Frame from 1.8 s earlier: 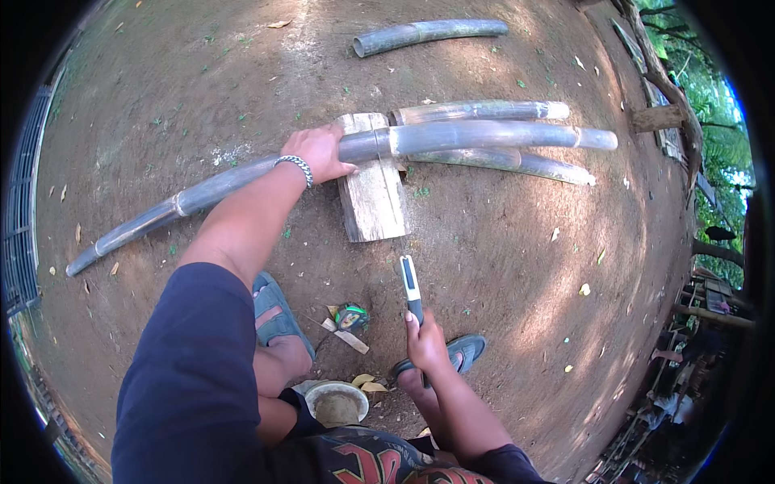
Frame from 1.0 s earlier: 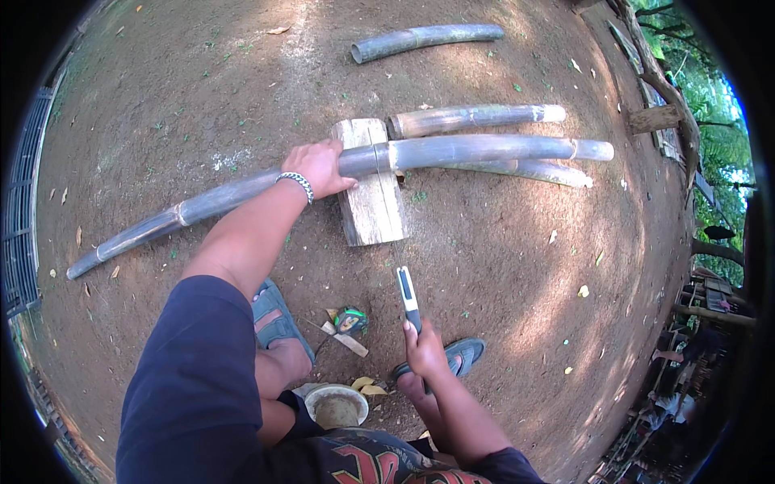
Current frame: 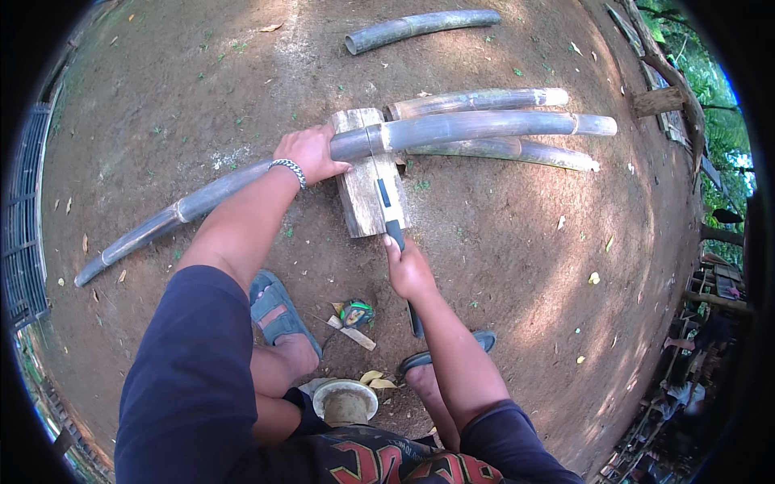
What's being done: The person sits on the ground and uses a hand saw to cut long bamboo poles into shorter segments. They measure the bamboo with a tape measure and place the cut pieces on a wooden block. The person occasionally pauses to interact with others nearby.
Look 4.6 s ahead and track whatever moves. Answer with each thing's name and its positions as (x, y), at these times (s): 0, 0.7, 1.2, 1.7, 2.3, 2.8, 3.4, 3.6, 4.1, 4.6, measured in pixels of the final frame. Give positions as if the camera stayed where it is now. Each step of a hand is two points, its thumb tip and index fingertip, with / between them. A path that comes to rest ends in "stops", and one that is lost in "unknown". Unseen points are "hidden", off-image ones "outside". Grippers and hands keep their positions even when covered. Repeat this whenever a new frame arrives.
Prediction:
long bamboo pole: (218, 191) (218, 189) (210, 196) (211, 204) (214, 199) (210, 200) (211, 200) (210, 202) (215, 197) (209, 204)
hand saw: (384, 196) (388, 201) (395, 253) (401, 268) (384, 230) (400, 287) (381, 220) (396, 271) (382, 204) (403, 290)
left hand: (345, 168)/(326, 139) (349, 170)/(327, 140) (336, 175)/(319, 145) (343, 187)/(323, 159) (342, 179)/(324, 151) (337, 175)/(320, 148) (341, 169)/(324, 145) (336, 178)/(318, 152) (344, 173)/(326, 144) (336, 177)/(320, 151)
right hand: (389, 251)/(400, 259) (393, 243)/(405, 253) (397, 294)/(407, 298) (402, 305)/(413, 308) (387, 271)/(398, 278) (398, 306)/(406, 310) (385, 262)/(395, 270) (395, 314)/(402, 314) (383, 245)/(394, 256) (401, 320)/(410, 318)

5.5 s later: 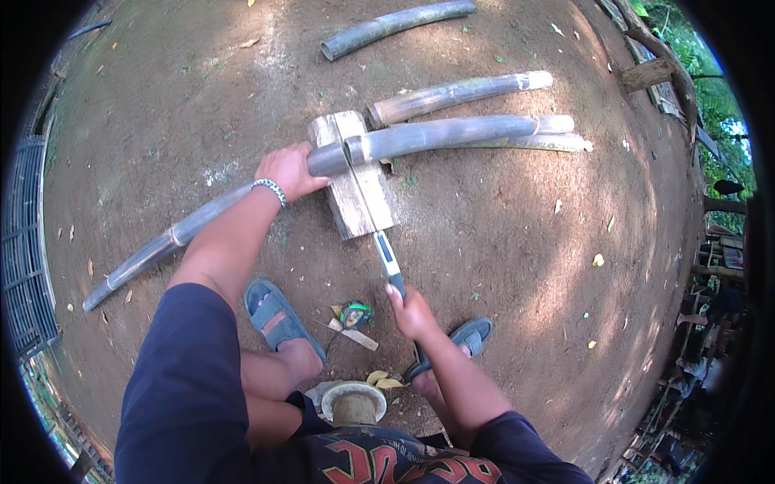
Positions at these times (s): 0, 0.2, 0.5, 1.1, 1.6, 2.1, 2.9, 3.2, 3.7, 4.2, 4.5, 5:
long bamboo pole: (203, 218) (202, 216) (206, 215) (205, 218) (204, 222) (209, 218) (204, 239) (209, 232) (216, 217) stops
short bamboo segment: hidden hidden hidden hidden hidden hidden (454, 105) (454, 105) (471, 121) (469, 117) (464, 63) (464, 67)
hand saw: (385, 250) (382, 245) (371, 206) (396, 299) (385, 271) (384, 249) (435, 322) (478, 279) (435, 284) (445, 287) stops
left hand: (325, 177)/(305, 153) (324, 180)/(304, 158) (330, 179)/(308, 157) (325, 186)/(305, 163) (324, 186)/(304, 161) (329, 183)/(308, 160) (328, 198)/(306, 165) (331, 198)/(307, 155) (359, 139)/(350, 94) (372, 139)/(369, 111) (360, 98)/(350, 75) (381, 95)/(369, 74)
right hand: (387, 288)/(396, 296) (387, 281)/(397, 290) (377, 251)/(387, 265) (395, 320)/(402, 323) (386, 305)/(394, 308) (384, 286)/(393, 293) (416, 352)/(418, 355) (440, 306)/(444, 314) (403, 325)/(420, 322) (407, 312)/(423, 303) (397, 308)/(412, 298) (391, 289)/(406, 278)

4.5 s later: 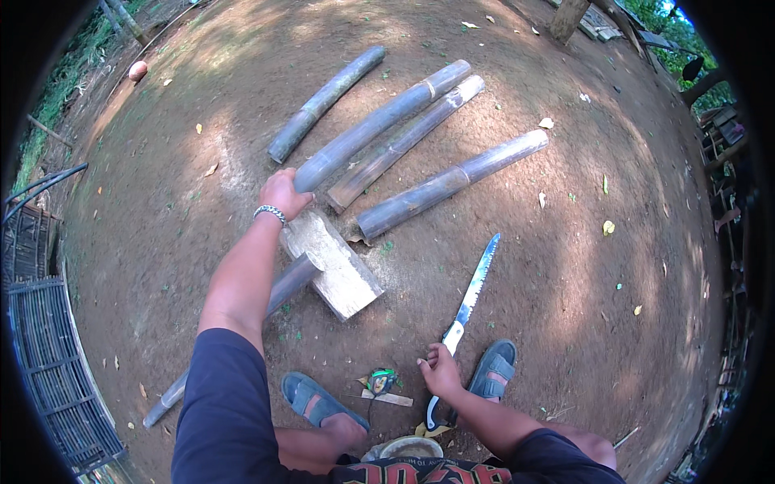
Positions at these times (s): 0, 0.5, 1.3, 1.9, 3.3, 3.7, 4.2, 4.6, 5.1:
left hand: (309, 197)/(293, 179) (329, 182)/(313, 166) (338, 182)/(324, 164) (324, 182)/(316, 166) (327, 350)/(317, 342) (387, 311)/(374, 305) (331, 325)/(321, 329) (274, 368)/(272, 378) (254, 375)/(261, 377)
right hand: (419, 363)/(431, 349) (407, 348)/(419, 333) (396, 343)/(405, 328) (398, 341)/(407, 327) (537, 389)/(511, 393) (537, 394)/(511, 396) (513, 398)/(496, 402) (506, 403)/(494, 410) (591, 371)/(588, 376)

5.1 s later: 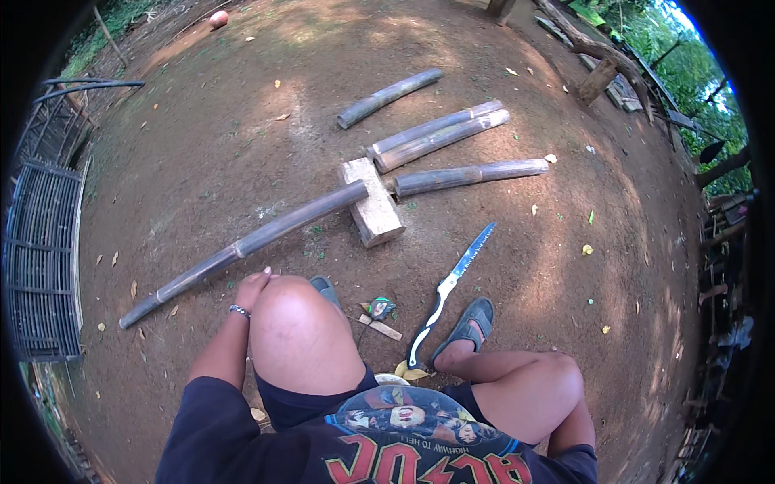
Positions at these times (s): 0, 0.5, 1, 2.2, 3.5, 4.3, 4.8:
long bamboo pole: (240, 248) (240, 248) (256, 245) (347, 215) (321, 226) stops
green tape measure: (380, 309) (380, 309) (380, 309) (380, 309) (360, 293) (347, 305) (290, 294)
left hand: (266, 279)/(269, 287) (269, 331)/(258, 325) (249, 262)/(247, 237) (319, 205)/(307, 184) (357, 277)/(366, 294) (343, 319)/(355, 301) (292, 305)/(293, 285)
right hand: (553, 349)/(551, 358) (516, 314)/(523, 305) (407, 335)/(416, 330) (394, 336)/(400, 319) (360, 306)/(358, 275) (377, 301)/(376, 289) (506, 202)/(510, 196)

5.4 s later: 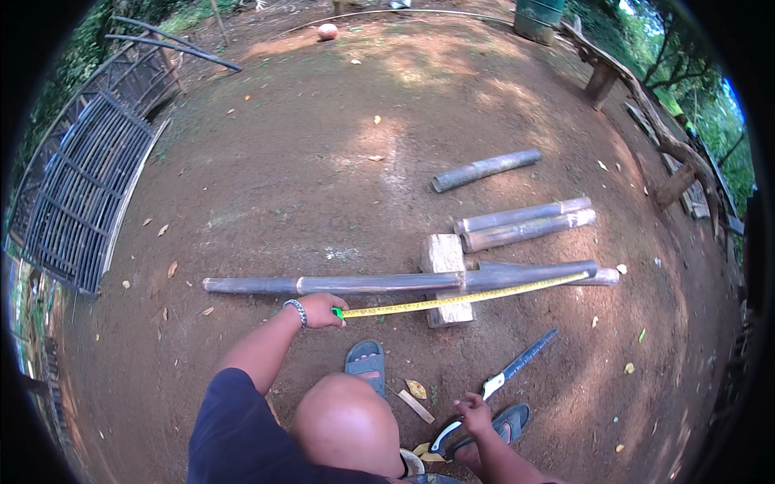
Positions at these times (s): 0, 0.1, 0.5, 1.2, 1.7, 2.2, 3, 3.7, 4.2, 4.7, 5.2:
long bamboo pole: (394, 284) (394, 284) (394, 284) (394, 284) (394, 284) (394, 284) (406, 297) (464, 298) stops
hand saw: (494, 384) (494, 384) (494, 384) (494, 384) (494, 384) (494, 384) (494, 384) (494, 384) (494, 384) (492, 384) (551, 386)
green tape measure: (335, 313) (339, 306) (370, 285) (366, 282) (365, 285) (294, 291) hidden hidden (360, 295) (361, 297) (366, 297)
left hand: (342, 328)/(342, 313) (350, 321)/(350, 306) (377, 302)/(376, 287) (373, 296)/(372, 285) (370, 301)/(373, 281) (295, 296)/(300, 281) (314, 295)/(315, 292) (393, 298)/(392, 297) stops
right hand: (454, 404)/(465, 396) (426, 428)/(437, 417) (445, 419)/(455, 409) (436, 427)/(446, 417) (440, 403)/(452, 393) (451, 317)/(458, 291) (472, 293)/(468, 274) (546, 287)/(540, 268) (475, 396)/(499, 385) (460, 416)/(473, 419) (502, 412)/(505, 415)

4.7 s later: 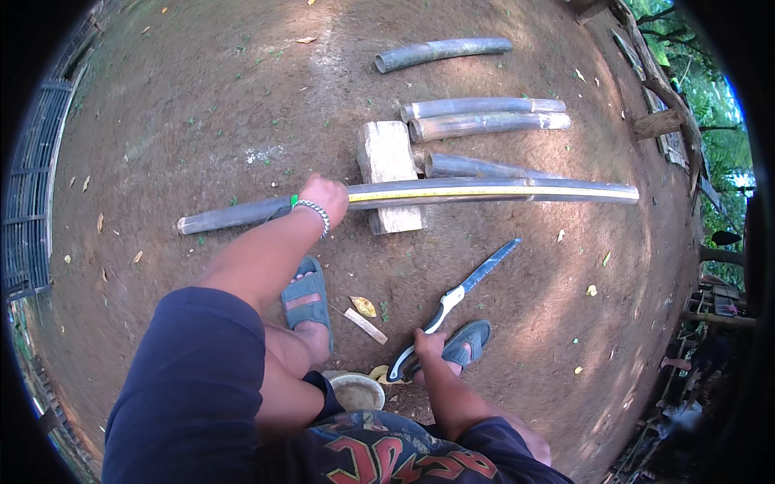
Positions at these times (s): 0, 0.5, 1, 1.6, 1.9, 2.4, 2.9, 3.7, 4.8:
long bamboo pole: (412, 192) (416, 190) (411, 190) (411, 189) (411, 190) (411, 190) (411, 189) (409, 188) (440, 171)
hand saw: (453, 296) (522, 318) (430, 261) (430, 266) (432, 266) (428, 265) (428, 261) (426, 257) (461, 275)
green tape measure: (295, 201) (301, 200) (302, 205) (300, 205) (301, 206) (301, 207) (299, 206) (300, 205) (317, 197)
left hand: (335, 202)/(333, 199) (339, 199)/(336, 197) (339, 201)/(336, 197) (339, 201)/(336, 196) (339, 201)/(336, 196) (339, 201)/(335, 197) (338, 201)/(335, 197) (339, 201)/(335, 197) (309, 207)/(313, 182)
right hand: (419, 331)/(433, 335) (466, 342)/(469, 343) (421, 332)/(431, 311) (421, 332)/(431, 313) (424, 331)/(433, 310) (420, 330)/(428, 312) (420, 327)/(425, 315) (417, 325)/(424, 307) (438, 340)/(457, 311)

